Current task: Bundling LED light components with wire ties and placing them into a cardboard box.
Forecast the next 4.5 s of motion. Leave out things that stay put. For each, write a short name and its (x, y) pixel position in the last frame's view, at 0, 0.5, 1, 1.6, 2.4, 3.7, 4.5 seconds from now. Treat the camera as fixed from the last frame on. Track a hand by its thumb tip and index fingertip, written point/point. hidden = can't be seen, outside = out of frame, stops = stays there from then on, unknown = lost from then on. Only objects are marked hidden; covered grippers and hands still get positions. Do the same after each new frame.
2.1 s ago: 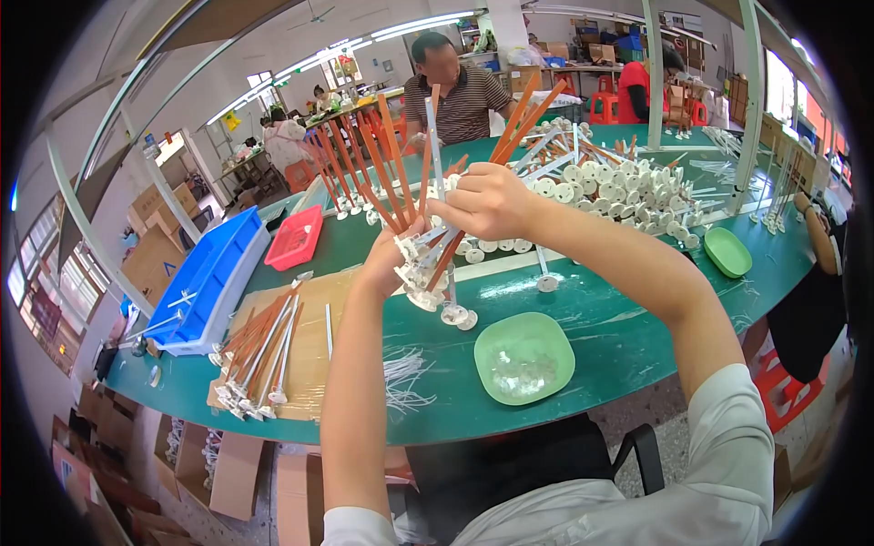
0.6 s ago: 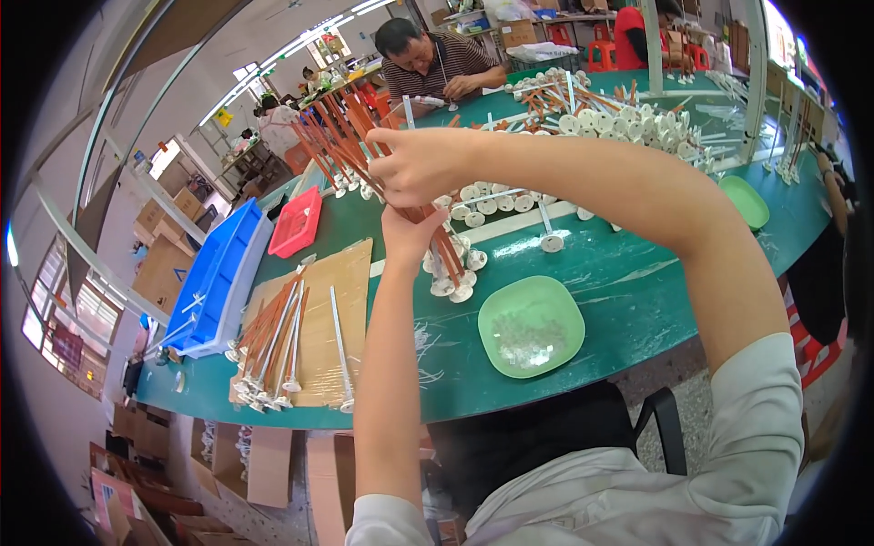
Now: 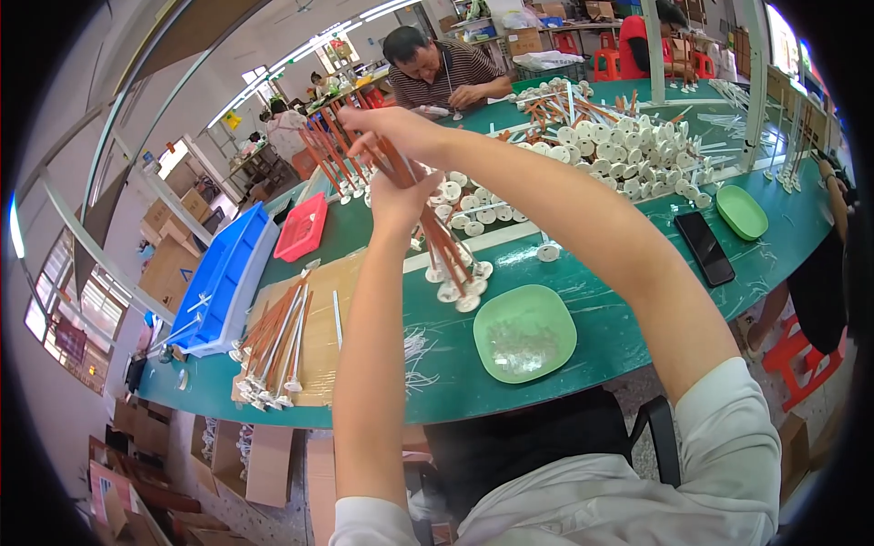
bundle of orange LED strips with white bases: (407, 184) (394, 203) (387, 213) (303, 418) (549, 452) (498, 431) (373, 447)
left hand: (438, 173)/(425, 167) (418, 163)/(412, 158) (399, 161)/(395, 161) (166, 376)/(217, 420) (546, 501)/(527, 411) (511, 449)/(531, 447) (370, 456)/(402, 453)
right hand: (345, 122)/(351, 136) (363, 171)/(367, 154) (440, 284)/(419, 239) (577, 440)/(578, 411) (513, 472)/(511, 470) (459, 443)/(465, 436) (417, 338)/(413, 339)

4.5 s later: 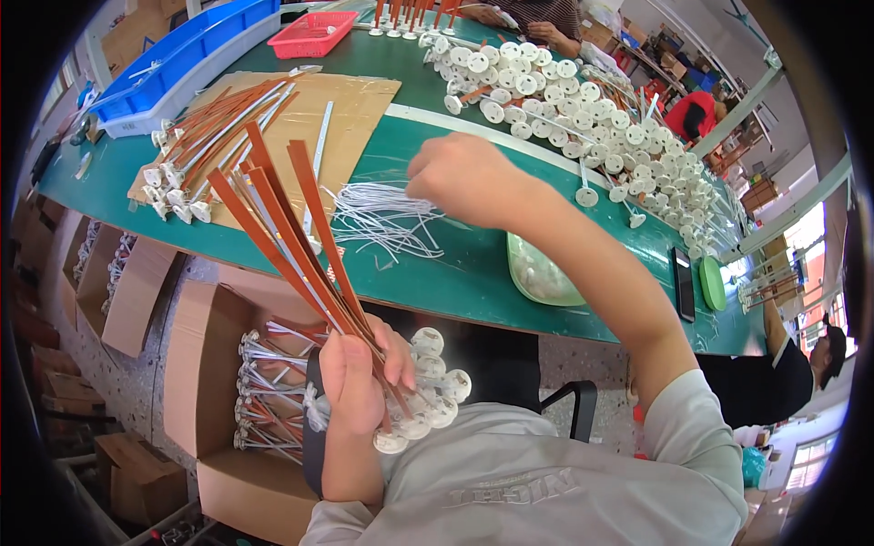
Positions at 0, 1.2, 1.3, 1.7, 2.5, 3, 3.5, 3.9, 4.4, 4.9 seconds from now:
bundle of orange LED strips with white bases: (348, 321) (535, 363) (534, 371) (534, 375) (532, 372) (530, 365) (524, 367) stops
white wire tie: hidden (554, 372) (556, 379) (546, 379) (528, 378) (538, 371) (540, 375) (538, 380) (532, 380) (531, 384)
left hand: (347, 337)/(386, 342) (538, 371)/(546, 369) (538, 377)/(545, 377) (539, 392)/(548, 368) (527, 371)/(538, 358) (533, 366)/(541, 351) (531, 369)/(532, 375) (528, 369)/(535, 384) (533, 374)/(536, 375) (529, 371)/(526, 371)
right hand: (437, 196)/(428, 195) (562, 381)/(570, 374) (564, 386)/(571, 378) (554, 412)/(551, 396) (539, 378)/(538, 377) (550, 362)/(547, 364) (548, 380)/(556, 359) (551, 394)/(556, 375) (540, 396)/(546, 381) (541, 387)/(533, 387)

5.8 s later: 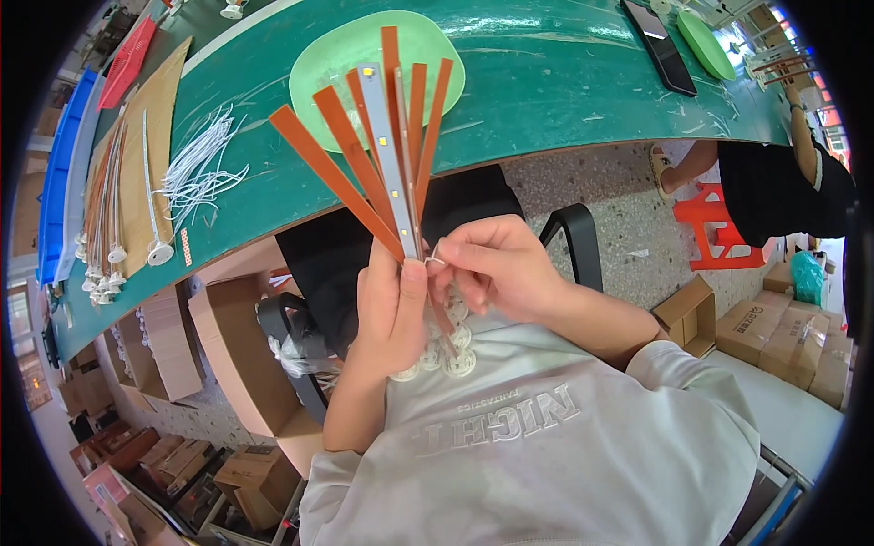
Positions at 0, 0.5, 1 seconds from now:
bundle of orange LED strips with white bases: (412, 253) (421, 251) (267, 270)
left hand: (413, 260)/(422, 226) (419, 259)/(432, 236) (272, 297)/(244, 277)
right hand: (448, 252)/(437, 262) (453, 264)/(453, 255) (310, 246)/(305, 274)

